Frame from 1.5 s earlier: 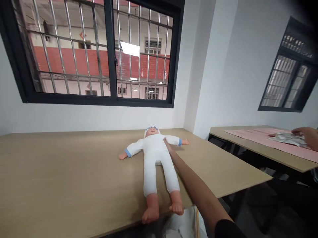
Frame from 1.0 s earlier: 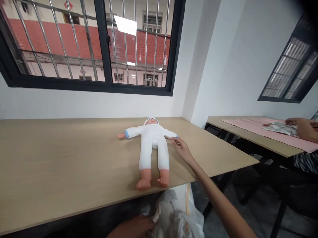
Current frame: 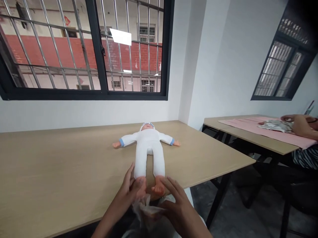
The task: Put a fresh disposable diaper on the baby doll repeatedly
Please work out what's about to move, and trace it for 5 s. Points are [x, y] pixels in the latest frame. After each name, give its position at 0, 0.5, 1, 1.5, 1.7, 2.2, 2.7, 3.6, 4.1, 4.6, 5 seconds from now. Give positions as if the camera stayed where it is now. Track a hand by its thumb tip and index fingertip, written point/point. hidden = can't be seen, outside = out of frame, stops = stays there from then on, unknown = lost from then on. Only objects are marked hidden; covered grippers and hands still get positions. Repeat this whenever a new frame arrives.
baby doll in white outfit: [149, 143] [149, 144] [149, 144] [149, 145] [149, 145] [149, 146] [149, 145] [149, 145] [150, 145] [150, 142] [151, 130]
white disposable diaper: [150, 215] [146, 215] [148, 214] [153, 226] [153, 227] [153, 226] [153, 228] [147, 227] [157, 224] [261, 175] [201, 154]
left hand: [139, 176]/[133, 165] [146, 179]/[139, 159] [142, 181]/[141, 160] [136, 186]/[144, 170] [137, 186]/[144, 171] [141, 189]/[146, 179] [144, 191]/[150, 175] [139, 173]/[132, 161] [147, 168]/[157, 170] [142, 154]/[156, 153] [141, 118]/[152, 123]
right hand: [161, 209]/[155, 206] [157, 198]/[150, 193] [161, 200]/[156, 192] [161, 210]/[150, 200] [161, 211]/[149, 201] [161, 211]/[151, 205] [158, 210]/[148, 204] [155, 211]/[149, 210] [167, 205]/[163, 194] [270, 128]/[267, 131] [187, 164]/[185, 158]

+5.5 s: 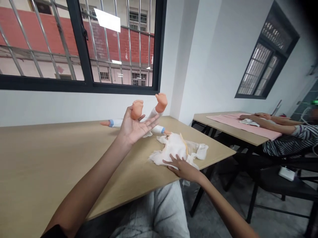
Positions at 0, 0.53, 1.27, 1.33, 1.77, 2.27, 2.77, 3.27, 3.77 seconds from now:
baby doll in white outfit: [148, 124] [146, 127] [144, 127] [141, 130] [140, 135] stops
white disposable diaper: [176, 151] [147, 154] [155, 153] [155, 155] [153, 157] [147, 157] [140, 158] [143, 161] [144, 160]
left hand: [137, 106]/[145, 110] [130, 102]/[141, 104] [135, 125]/[144, 128] [137, 135]/[145, 137] [138, 151]/[142, 153] [129, 166]/[133, 167] [136, 162]/[135, 153] [127, 160]/[133, 156] [128, 160]/[134, 160]
right hand: [169, 167]/[164, 161] [145, 173]/[138, 168] [132, 173]/[130, 158] [129, 168]/[127, 154] [128, 164]/[124, 154] unknown

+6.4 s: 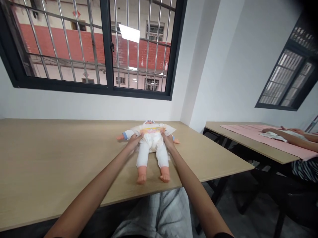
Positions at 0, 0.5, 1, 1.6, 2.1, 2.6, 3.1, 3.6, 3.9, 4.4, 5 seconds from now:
left hand: [146, 134]/[144, 132] [142, 135]/[142, 134] [142, 138]/[142, 137] [142, 138]/[142, 137] [142, 138]/[143, 138] [142, 138]/[143, 137] [142, 138]/[142, 138] [142, 138]/[143, 137] [141, 137]/[142, 137] [140, 137]/[139, 136] [139, 138]/[139, 136]
right hand: [162, 132]/[160, 131] [163, 135]/[162, 137] [163, 136]/[162, 139] [163, 137]/[162, 139] [163, 137]/[162, 139] [163, 137]/[162, 138] [163, 137]/[162, 139] [163, 137]/[162, 138] [164, 136]/[164, 138] [168, 135]/[169, 135] [168, 135]/[168, 136]

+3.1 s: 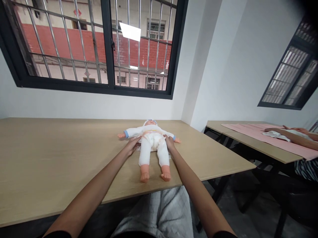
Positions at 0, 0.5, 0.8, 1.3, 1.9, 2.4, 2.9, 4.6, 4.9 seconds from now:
left hand: [143, 137]/[144, 137] [143, 137]/[144, 136] [142, 136]/[143, 136] [141, 136]/[140, 135] [141, 136]/[140, 135] [141, 137]/[140, 136] [141, 137]/[140, 136] [146, 134]/[143, 135] [149, 132]/[145, 130]
right hand: [164, 135]/[163, 138] [164, 136]/[164, 137] [165, 135]/[165, 137] [170, 134]/[170, 134] [169, 134]/[169, 135] [170, 137]/[167, 136] [170, 136]/[168, 136] [164, 132]/[164, 133] [163, 134]/[164, 128]

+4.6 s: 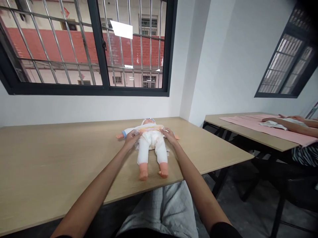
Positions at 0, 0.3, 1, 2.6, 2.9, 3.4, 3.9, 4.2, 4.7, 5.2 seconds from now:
left hand: [144, 132]/[141, 134] [146, 131]/[142, 129] [141, 128]/[142, 126] [134, 129]/[133, 127] [153, 137]/[150, 130] unknown
right hand: [162, 130]/[162, 130] [161, 131]/[162, 126] [161, 127]/[163, 120] [171, 125]/[170, 121] [154, 131]/[152, 127] [160, 131]/[156, 132] unknown

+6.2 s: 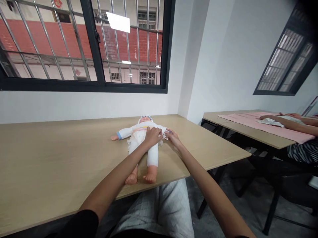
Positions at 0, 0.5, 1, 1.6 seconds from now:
left hand: [162, 134]/[160, 135] [160, 135]/[161, 135] [162, 131]/[163, 132] [168, 140]/[163, 137]

